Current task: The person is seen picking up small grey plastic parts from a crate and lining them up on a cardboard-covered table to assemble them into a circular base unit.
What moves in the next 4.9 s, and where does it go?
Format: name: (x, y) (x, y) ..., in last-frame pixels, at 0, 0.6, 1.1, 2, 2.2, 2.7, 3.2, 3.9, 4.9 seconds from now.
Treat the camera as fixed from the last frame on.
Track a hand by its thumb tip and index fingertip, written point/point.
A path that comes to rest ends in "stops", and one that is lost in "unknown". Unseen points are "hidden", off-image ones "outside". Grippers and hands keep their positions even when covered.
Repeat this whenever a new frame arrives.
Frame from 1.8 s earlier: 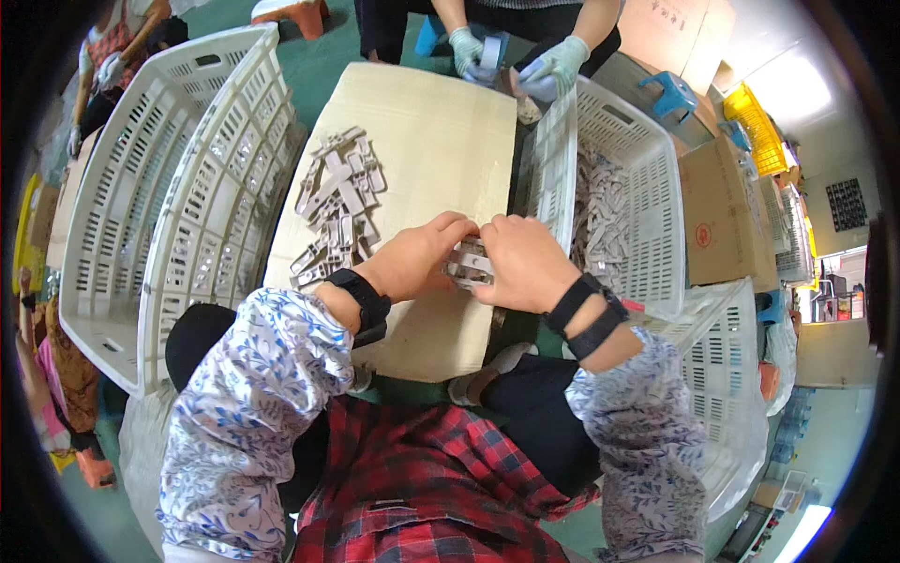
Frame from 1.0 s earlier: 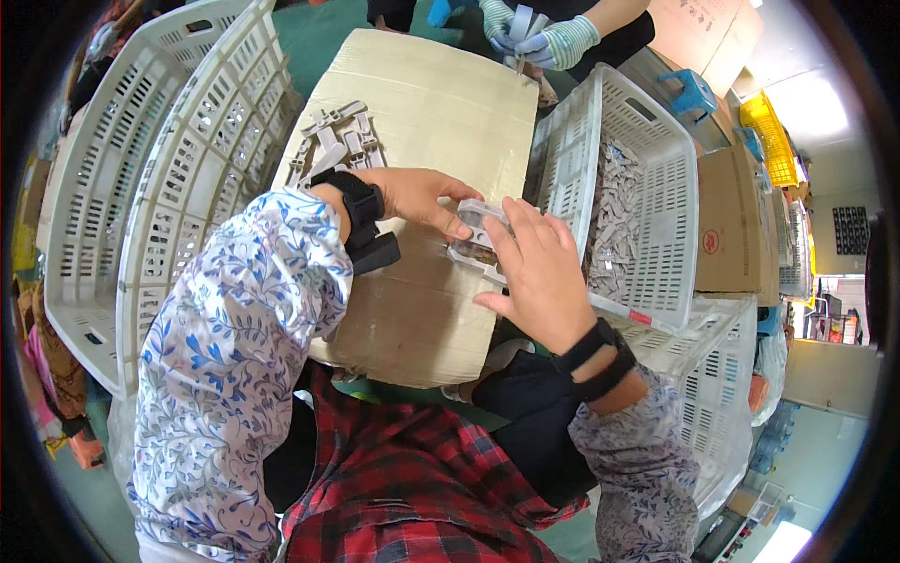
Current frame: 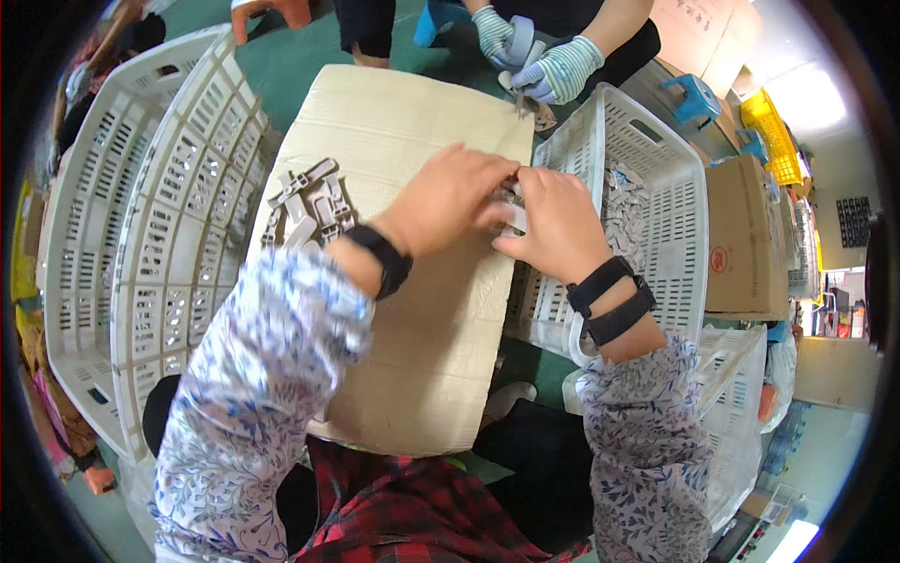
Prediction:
round metal base unit with grey clips: (509, 205) (481, 293) (431, 419) (439, 421) (442, 424) (459, 380) (453, 420) (390, 421) (416, 411)
left hand: (501, 226)/(513, 158) (447, 325)/(480, 257) (442, 302)/(449, 259) (426, 359)/(417, 359) (402, 452)/(417, 447) (407, 487)/(423, 481) (429, 480)/(419, 396) (429, 490)/(360, 373) (383, 426)/(411, 346)
right hand: (503, 238)/(520, 186) (490, 326)/(496, 269) (445, 452)/(438, 408) (450, 442)/(452, 400) (446, 433)/(458, 392) (460, 384)/(495, 349) (618, 354)/(508, 329) (372, 477)/(448, 397) (389, 472)/(448, 416)

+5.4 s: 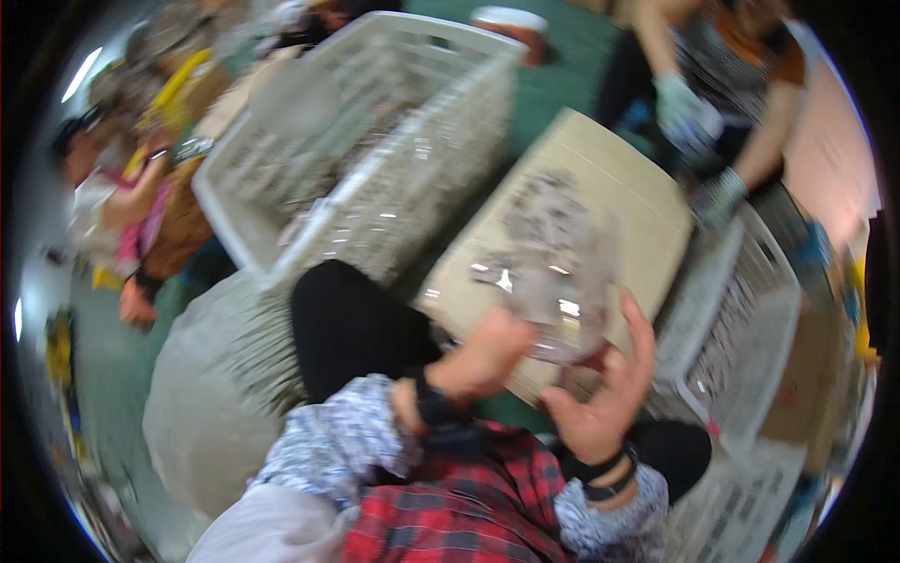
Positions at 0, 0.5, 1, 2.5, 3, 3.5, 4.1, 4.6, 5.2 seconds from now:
round metal base unit with grey clips: (560, 303) (603, 325) (646, 385) (638, 379) (628, 374) (541, 220) (510, 204) (492, 201) (337, 137)
left hand: (534, 314)/(559, 297) (596, 373)/(599, 283) (580, 470)/(615, 296) (610, 437)/(632, 308) (609, 426)/(627, 299) (494, 214)/(558, 229) (471, 197)/(550, 211) (462, 201)/(532, 210) (330, 156)/(346, 156)
right hand: (534, 395)/(621, 308) (605, 388)/(633, 307) (663, 427)/(677, 324) (706, 430)/(665, 323) (711, 416)/(663, 313) (671, 374)/(634, 316) (668, 379)/(623, 323) (639, 368)/(610, 323) (619, 370)/(602, 335)

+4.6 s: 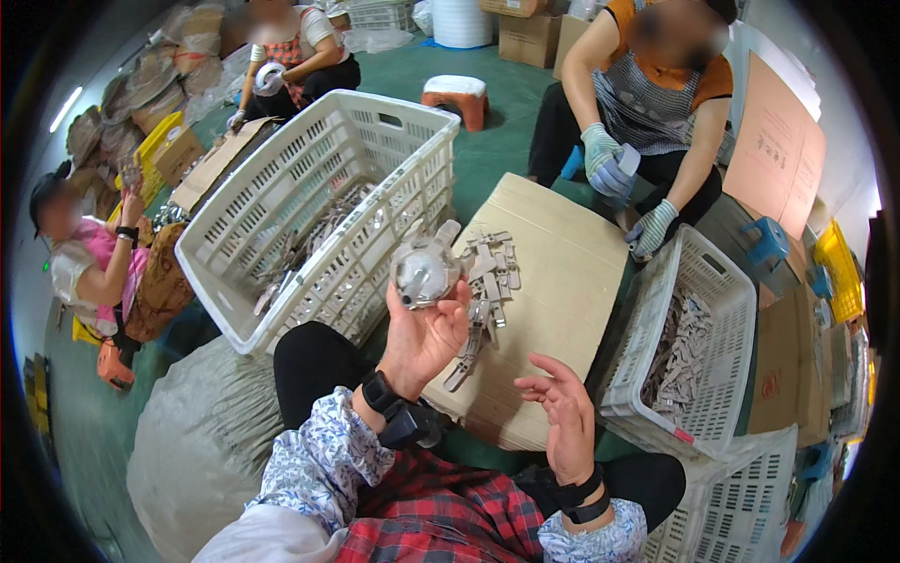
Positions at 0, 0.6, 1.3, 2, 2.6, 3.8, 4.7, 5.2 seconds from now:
round metal base unit with grey clips: (426, 269) (295, 220) hidden hidden hidden hidden hidden hidden
left hand: (402, 272)/(461, 272) (290, 237)/(304, 237) (292, 260)/(297, 256) (551, 288)/(556, 280) (570, 228)/(566, 232) (524, 431)/(527, 444) (514, 464)/(536, 453) (518, 474)/(538, 458)
right hand: (565, 389)/(538, 357) (553, 395)/(537, 370) (535, 400)/(523, 381) (514, 429)/(511, 410) (545, 445)/(548, 425) (532, 419)/(543, 431) (552, 418)/(573, 414) (553, 416)/(568, 413)

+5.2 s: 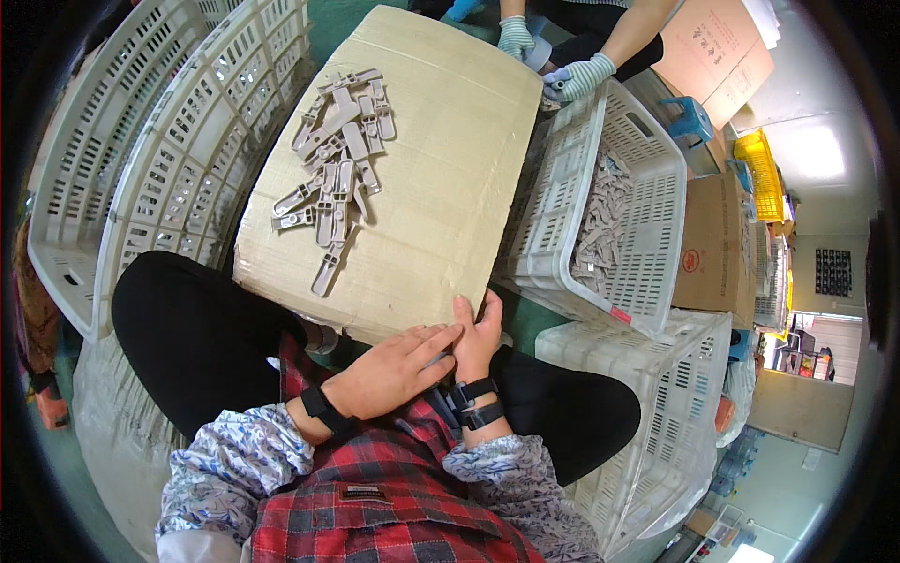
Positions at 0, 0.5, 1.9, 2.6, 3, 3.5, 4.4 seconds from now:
grey plastic clip: (329, 267) (329, 267) (329, 267) (329, 267) (373, 276) (493, 321) (500, 316)
left hand: (432, 382)/(452, 358) (425, 376)/(445, 351) (431, 385)/(451, 349) (429, 394)/(435, 379) (421, 394)/(446, 365) (451, 378)/(470, 340) (445, 384)/(462, 344)
right hand: (458, 295)/(475, 287) (465, 294)/(473, 284) (497, 290)/(510, 271) (388, 277)/(395, 266) (393, 287)/(396, 271) (500, 324)/(495, 304) (506, 317)/(506, 295)

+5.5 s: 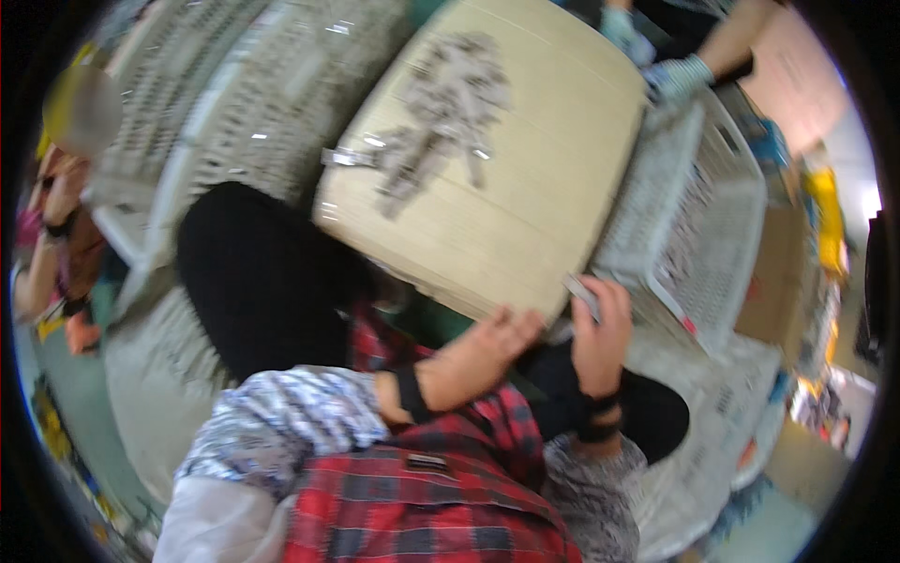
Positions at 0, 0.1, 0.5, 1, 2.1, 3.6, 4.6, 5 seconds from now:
grey plastic clip: (584, 297) (590, 297) (574, 300) (565, 298) stops
grey plastic clip: (474, 158) (474, 158) (474, 158) (474, 158) (474, 158) (587, 275) (576, 273) (575, 271)
right hand: (584, 304)/(590, 286) (584, 300)/(589, 282) (573, 308)/(577, 292) (566, 307)/(570, 291) (571, 307)/(574, 288) (591, 279)/(595, 265) (579, 281)/(582, 267) (578, 279)/(581, 266)

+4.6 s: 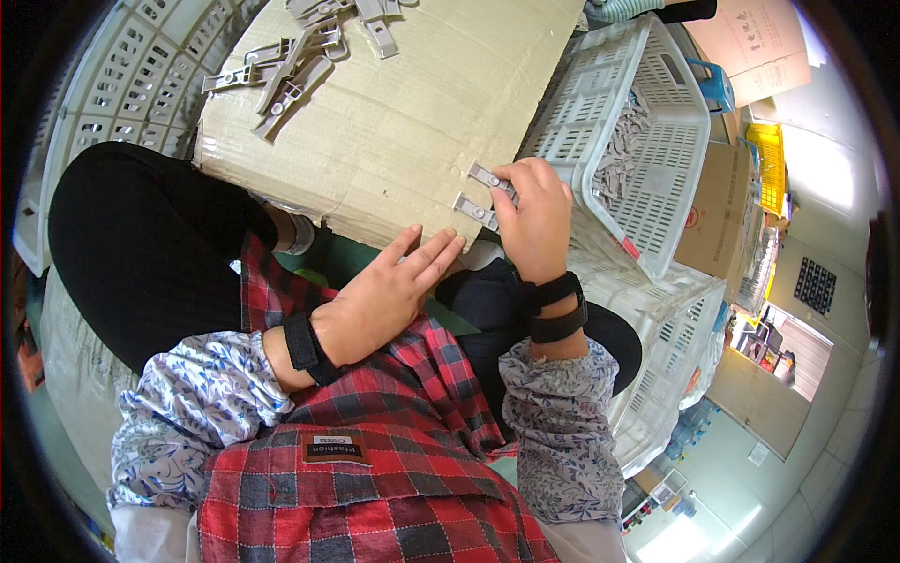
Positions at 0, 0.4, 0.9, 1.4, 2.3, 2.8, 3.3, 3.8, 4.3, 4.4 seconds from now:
grey plastic clip: (377, 27) (377, 27) (377, 27) (382, 152) (424, 141) (491, 98) (508, 150) stops
right hand: (497, 192)/(500, 176) (496, 191)/(498, 176) (431, 77)/(411, 55) (398, 120)/(375, 103) (449, 150)/(447, 130) (491, 115)/(493, 94) (511, 158)/(515, 146) (506, 161)/(508, 148) (513, 163)/(515, 142) (524, 140)/(516, 113)

